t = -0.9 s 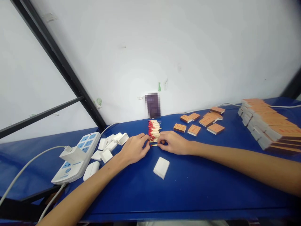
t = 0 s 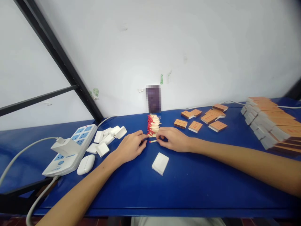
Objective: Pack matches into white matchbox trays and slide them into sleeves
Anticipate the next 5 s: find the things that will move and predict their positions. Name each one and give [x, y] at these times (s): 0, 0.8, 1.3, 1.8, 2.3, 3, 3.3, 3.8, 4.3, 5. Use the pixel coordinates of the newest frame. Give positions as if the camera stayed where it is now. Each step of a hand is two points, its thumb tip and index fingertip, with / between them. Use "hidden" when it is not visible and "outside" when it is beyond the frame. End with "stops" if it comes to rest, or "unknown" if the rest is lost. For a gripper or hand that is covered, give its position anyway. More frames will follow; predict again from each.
left hand: [146, 141]/[150, 141] [148, 140]/[149, 142] [146, 140]/[151, 142] [150, 145]/[151, 143] [150, 145]/[151, 144] [157, 163]/[157, 162] [156, 152]/[158, 153] [143, 135]/[145, 135] [146, 140]/[149, 137] [146, 140]/[149, 138]
right hand: [159, 141]/[159, 142] [159, 142]/[160, 144] [159, 141]/[160, 143] [161, 138]/[160, 140] [161, 139]/[155, 139] [161, 139]/[155, 139] [161, 139]/[153, 139] [161, 139]/[154, 139] [161, 139]/[155, 140] [160, 140]/[159, 142]

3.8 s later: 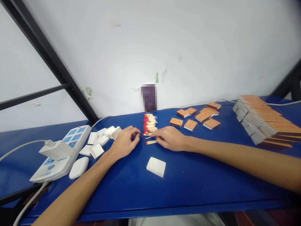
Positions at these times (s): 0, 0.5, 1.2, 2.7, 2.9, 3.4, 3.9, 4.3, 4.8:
left hand: [139, 134]/[141, 135] [142, 139]/[146, 137] [142, 140]/[146, 138] [145, 139]/[147, 140] [145, 140]/[146, 141] [144, 139]/[149, 138] [145, 139]/[149, 140] stops
right hand: [157, 138]/[150, 138] [157, 138]/[152, 139] [157, 139]/[155, 142] [154, 143]/[154, 146] [154, 144]/[153, 147] [154, 141]/[149, 141] [155, 141]/[150, 141] [155, 141]/[151, 142] [156, 141]/[156, 144]

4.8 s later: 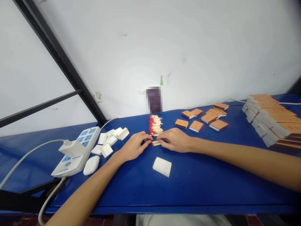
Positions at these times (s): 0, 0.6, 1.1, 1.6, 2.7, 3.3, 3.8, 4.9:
left hand: [151, 141]/[154, 143] [150, 141]/[154, 143] [149, 141]/[154, 142] [149, 141]/[154, 142] [146, 137]/[150, 137] [146, 140]/[151, 139] [145, 142]/[152, 140] [146, 141]/[151, 138]
right hand: [161, 142]/[161, 145] [162, 147]/[157, 150] [162, 147]/[160, 150] [161, 147]/[158, 148] [161, 141]/[156, 139] [161, 142]/[155, 140] [161, 142]/[157, 141] [161, 141]/[155, 139]

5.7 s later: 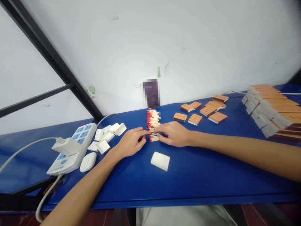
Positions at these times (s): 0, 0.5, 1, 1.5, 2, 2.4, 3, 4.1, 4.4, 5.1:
right hand: [159, 136]/[153, 135] [159, 136]/[155, 137] [159, 136]/[156, 136] [161, 134]/[158, 134] [160, 135]/[161, 137] [160, 135]/[162, 137] [160, 138]/[157, 141] stops

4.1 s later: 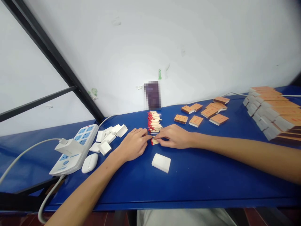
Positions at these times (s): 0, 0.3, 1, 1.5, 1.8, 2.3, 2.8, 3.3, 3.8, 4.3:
white matchbox tray: [161, 163] [161, 163] [161, 163] [161, 163] [161, 163] [161, 163] [161, 163] [162, 153] stops
left hand: [147, 141]/[152, 139] [147, 141]/[153, 139] [146, 140]/[153, 139] [147, 140]/[154, 139] [147, 141]/[154, 139] [155, 145]/[152, 140] [153, 142]/[151, 139] stops
right hand: [160, 142]/[159, 145] [160, 140]/[158, 143] [160, 141]/[158, 144] [159, 143]/[159, 145] [159, 145]/[158, 147] [159, 140]/[160, 139] [157, 145]/[160, 143] [166, 162]/[166, 150] [164, 132]/[165, 134] [161, 141]/[162, 142]

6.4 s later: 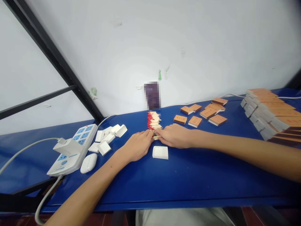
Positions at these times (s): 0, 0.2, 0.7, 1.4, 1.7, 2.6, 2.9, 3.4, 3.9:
small bunch of red-tipped matches: [157, 137] [157, 138] [160, 153] [161, 154] stops
left hand: [154, 140]/[152, 141] [155, 141]/[152, 143] [158, 153]/[155, 156] [159, 161]/[156, 156] [159, 161]/[156, 157] [147, 137]/[149, 136] [148, 138]/[151, 133] [148, 139]/[155, 135] [148, 139]/[153, 135]
right hand: [160, 138]/[162, 138] [162, 139]/[166, 139] [166, 154]/[175, 157] [166, 152]/[174, 156] [165, 152]/[175, 156] [160, 133]/[159, 134] [159, 135]/[161, 139] [161, 136]/[161, 137] [161, 136]/[161, 137]

